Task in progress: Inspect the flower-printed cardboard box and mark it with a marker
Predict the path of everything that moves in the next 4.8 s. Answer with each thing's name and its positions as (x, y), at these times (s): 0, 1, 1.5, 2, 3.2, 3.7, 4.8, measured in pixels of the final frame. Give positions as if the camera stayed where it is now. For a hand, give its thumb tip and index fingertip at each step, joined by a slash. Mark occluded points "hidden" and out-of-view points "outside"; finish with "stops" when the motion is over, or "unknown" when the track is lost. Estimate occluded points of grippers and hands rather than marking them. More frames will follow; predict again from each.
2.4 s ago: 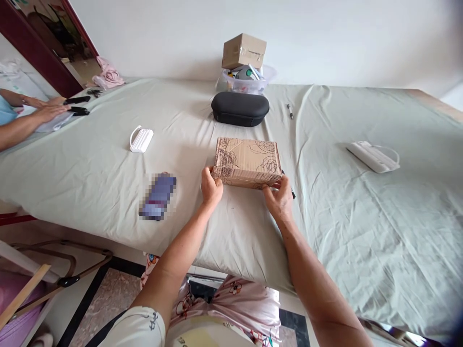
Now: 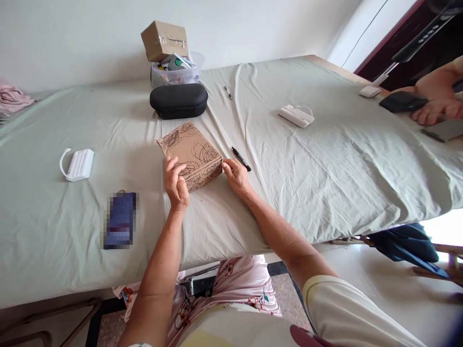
flower-printed cardboard box: (190, 157) (200, 148) (198, 150) (189, 147) (193, 151) (191, 153) (197, 149)
left hand: (179, 176)/(186, 166) (179, 174)/(179, 171) (175, 169)/(183, 175) (173, 170)/(178, 163) (172, 170)/(170, 167) (169, 167)/(170, 171) (195, 176)/(197, 168)
right hand: (222, 163)/(218, 164) (226, 163)/(223, 158) (211, 177)/(220, 178) (214, 173)/(220, 175) (214, 174)/(217, 168) (211, 183)/(214, 181) (205, 185)/(196, 169)

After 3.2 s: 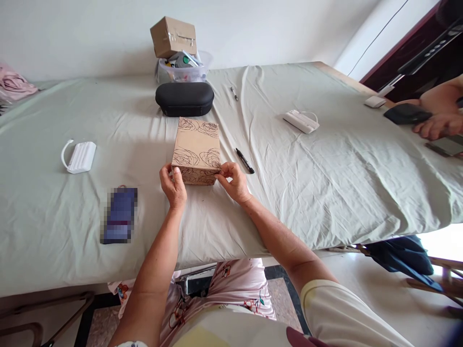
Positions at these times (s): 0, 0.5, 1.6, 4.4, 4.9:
left hand: (175, 168)/(173, 165) (172, 165)/(173, 169) (198, 175)/(200, 167) (183, 181)/(181, 181) (183, 181)/(181, 181)
right hand: (216, 174)/(220, 169) (212, 183)/(215, 181) (207, 185)/(199, 168) unknown

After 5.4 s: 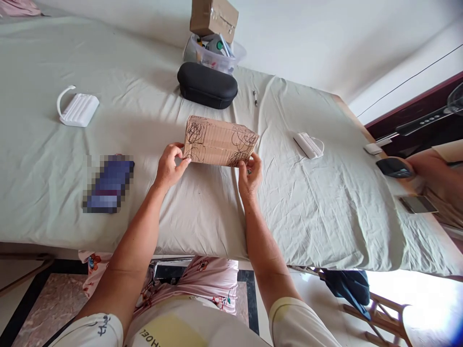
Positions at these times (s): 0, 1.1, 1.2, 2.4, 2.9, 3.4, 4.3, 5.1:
flower-printed cardboard box: (220, 143) (209, 146) (205, 144) (208, 145) (208, 142) (201, 136) (207, 139) (216, 133)
left hand: (186, 159)/(179, 159) (218, 173)/(225, 163) (219, 176)/(227, 166) (223, 179)/(213, 172) (208, 174)/(205, 163) (193, 163)/(194, 156) (192, 155)/(185, 140) (187, 153)/(190, 148)
right hand: (241, 162)/(247, 154) (231, 169)/(233, 166) (228, 172)/(227, 167) (244, 158)/(236, 159) (240, 163)/(236, 160) (235, 162)/(233, 155) (215, 173)/(221, 160) (236, 164)/(241, 152)

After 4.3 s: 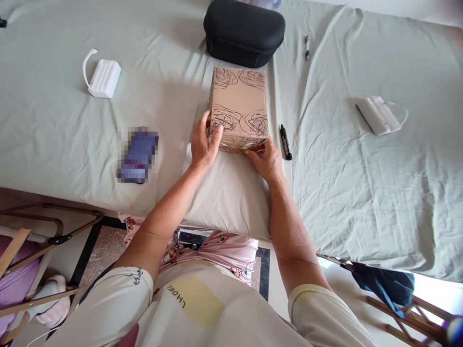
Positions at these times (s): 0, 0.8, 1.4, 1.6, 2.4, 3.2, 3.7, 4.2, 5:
flower-printed cardboard box: (239, 109) (251, 99) (245, 105) (248, 108) (244, 107) (233, 113) (234, 113) (232, 106) (248, 100)
left hand: (220, 128)/(213, 111) (214, 126)/(217, 120) (207, 122)/(214, 134) (211, 123)/(216, 134) (199, 120)/(203, 122) (197, 114)/(202, 125) (199, 113)/(202, 127) (199, 114)/(201, 123) (210, 126)/(210, 120)
right hand: (244, 150)/(252, 136) (273, 140)/(281, 124) (242, 152)/(245, 150) (244, 152)/(244, 150) (264, 141)/(262, 144) (240, 154)/(245, 147) (242, 155)/(245, 155) (247, 149)/(251, 149) (260, 141)/(274, 119)

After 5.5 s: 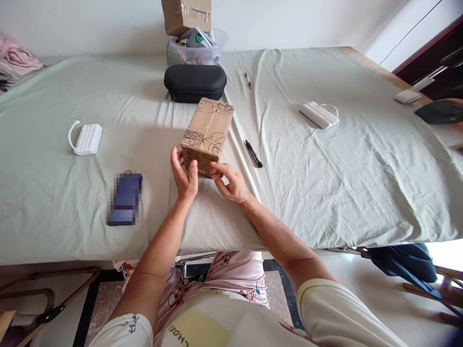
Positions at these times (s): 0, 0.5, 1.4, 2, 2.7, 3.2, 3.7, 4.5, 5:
flower-printed cardboard box: (207, 135) (203, 133) (220, 139) (217, 144) (217, 141) (215, 138) (213, 149) (214, 144) (212, 142)
left hand: (194, 161)/(176, 145) (209, 165)/(174, 142) (210, 170)/(189, 142) (199, 169)/(178, 137) (203, 177)/(186, 144) (198, 162)/(184, 140) (189, 158)/(183, 147) (209, 167)/(212, 156) (191, 159)/(190, 150)
right hand: (217, 174)/(209, 165) (213, 172)/(208, 168) (227, 162)/(227, 142) (243, 149)/(247, 139) (237, 160)/(241, 151) (242, 153)/(245, 142) (249, 149)/(245, 144) (215, 165)/(211, 151) (240, 151)/(238, 139)

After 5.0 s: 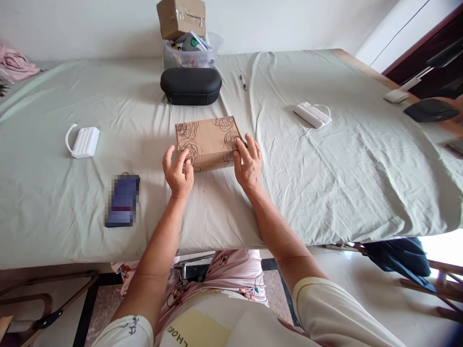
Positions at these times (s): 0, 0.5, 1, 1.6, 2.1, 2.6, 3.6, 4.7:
thick black marker: hidden hidden hidden hidden (246, 156) (238, 161) (211, 177) (259, 152)
left hand: (187, 160)/(187, 151) (187, 160)/(185, 152) (187, 160)/(187, 153) (188, 159)/(188, 152) (187, 161)/(187, 151) (188, 163)/(187, 150) (173, 159)/(186, 149) (181, 157)/(187, 151)
right hand: (236, 152)/(234, 139) (239, 150)/(241, 138) (243, 148)/(243, 140) (251, 145)/(246, 141) (245, 159)/(243, 156) unknown

